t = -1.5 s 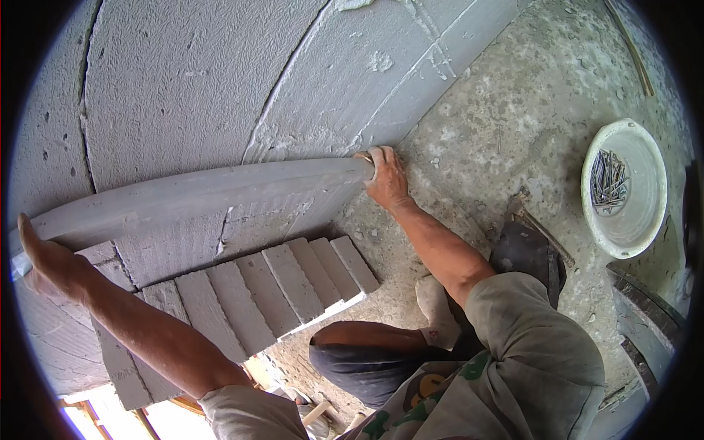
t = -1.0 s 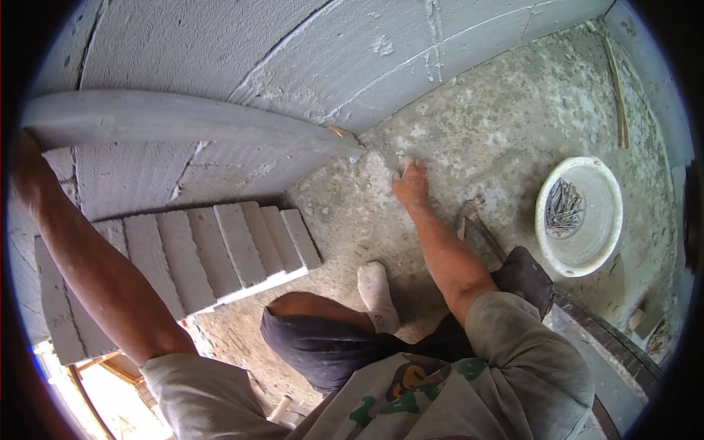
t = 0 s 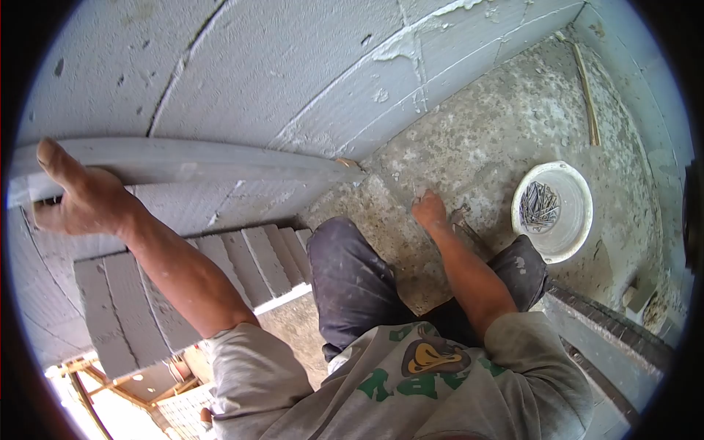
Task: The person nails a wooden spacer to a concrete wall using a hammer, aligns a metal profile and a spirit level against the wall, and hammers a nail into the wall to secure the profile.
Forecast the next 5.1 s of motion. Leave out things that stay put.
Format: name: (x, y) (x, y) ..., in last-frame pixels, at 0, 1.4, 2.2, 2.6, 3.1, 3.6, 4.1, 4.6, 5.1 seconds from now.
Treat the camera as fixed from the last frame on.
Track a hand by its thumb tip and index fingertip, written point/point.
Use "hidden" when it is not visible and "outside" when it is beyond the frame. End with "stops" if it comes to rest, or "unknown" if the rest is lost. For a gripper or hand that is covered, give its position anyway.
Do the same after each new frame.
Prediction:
long gray metal profile: (154, 161) (193, 161) (196, 163) (196, 163) (194, 161) (228, 162) (230, 160) (225, 157) (238, 161)
small flat wooden spacer: (419, 197) (361, 188) (358, 188) (358, 185) (359, 187) (363, 185) (394, 202) (425, 219) (454, 235)
claw hammer: (470, 232) (470, 232) (470, 232) (470, 232) (470, 232) (470, 232) (470, 232) (477, 242) (408, 250)
left hand: (57, 139)/(50, 177) (52, 142)/(38, 197) (101, 171)/(58, 221) (368, 181)/(373, 174) (351, 179)/(357, 175) (355, 183)/(356, 183) stops
right hand: (416, 205)/(422, 194) (360, 193)/(359, 191) (359, 196)/(357, 191) (359, 193)/(358, 187) (358, 195)/(358, 191) (361, 192)/(360, 190) (439, 213)/(448, 207) (473, 239)/(481, 230) (407, 244)/(405, 250)

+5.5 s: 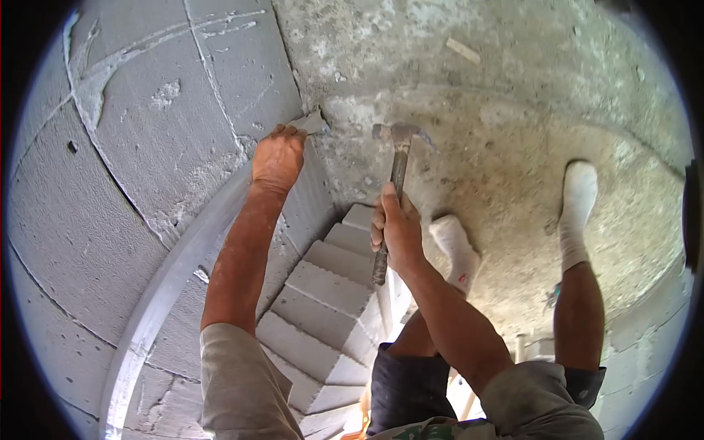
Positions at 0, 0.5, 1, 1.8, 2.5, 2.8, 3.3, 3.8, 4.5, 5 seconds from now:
long gray metal profile: (167, 280) (162, 276) (163, 271) (159, 271) (160, 268) (162, 281) stops
claw hammer: (397, 181) (356, 179) (379, 176) (368, 182) (355, 186) (398, 178) (399, 186) (326, 188) (394, 186) (324, 182)
steel nail: hidden (313, 131) (308, 133) (308, 134) (305, 134) (297, 135) stops
left hand: (295, 140)/(300, 135) (295, 143)/(298, 140) (295, 142)/(299, 140) (294, 141)/(298, 139) (291, 140)/(300, 130) (274, 110)/(270, 87) (264, 92)/(256, 81) (255, 88)/(252, 77) (248, 85)/(251, 79) (244, 85)/(254, 79)
right hand: (389, 181)/(379, 200) (355, 177)/(340, 197) (372, 178)/(359, 191) (351, 184)/(345, 192) (347, 189)/(339, 196) (387, 184)/(368, 185) (362, 193)/(354, 199) (336, 191)/(334, 196) (361, 186)/(349, 191) (329, 185)/(328, 196)

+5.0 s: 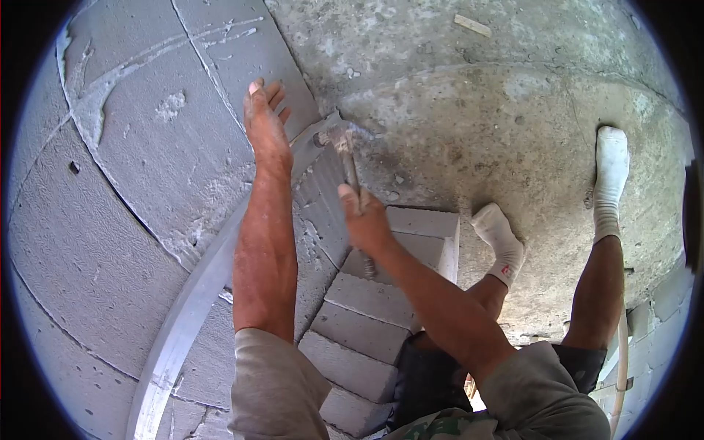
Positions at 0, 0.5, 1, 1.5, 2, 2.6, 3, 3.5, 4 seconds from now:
claw hammer: (353, 185) (398, 171) (366, 185) (417, 145) (478, 125) (448, 110) stops
left hand: (253, 86)/(263, 82) (254, 84)/(270, 81) (252, 82)/(276, 81) (262, 77)/(284, 76) (341, 197)/(342, 190) (318, 359)/(326, 338) (199, 346)/(220, 336) (287, 225)/(298, 241) (172, 345)/(196, 371)
right hand: (360, 185)/(361, 198) (362, 185)/(360, 197) (348, 188)/(355, 198) (403, 153)/(412, 169) (526, 178)/(539, 158) unknown

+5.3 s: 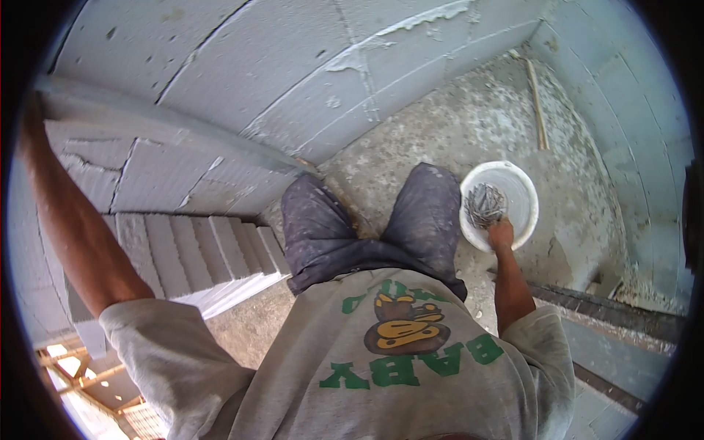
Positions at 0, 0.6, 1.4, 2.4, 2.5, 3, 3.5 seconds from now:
long gray metal profile: (137, 119) (131, 112) hidden (178, 143) stops

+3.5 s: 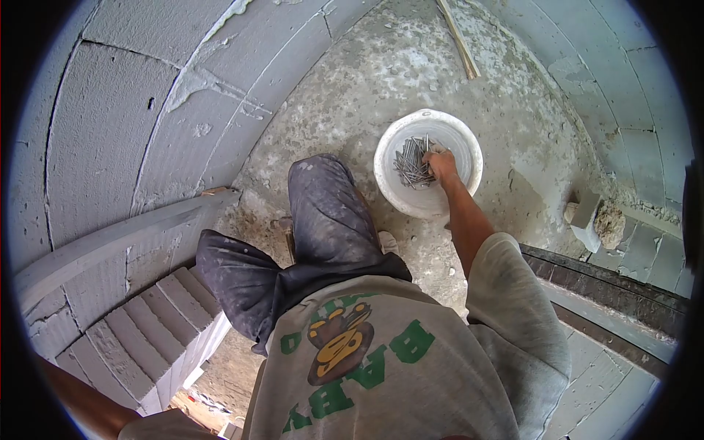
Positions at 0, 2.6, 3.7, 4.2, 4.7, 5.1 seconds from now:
long gray metal profile: (99, 244) hidden (104, 244) (67, 262) (78, 257) (42, 281)
steel nail: hidden hidden hidden hidden (426, 143) (448, 182)
right hand: (425, 157)/(425, 157) (405, 157)/(409, 154) (428, 159)/(434, 156) (426, 155)/(423, 156) (420, 146)/(426, 142) (439, 192)/(446, 193)

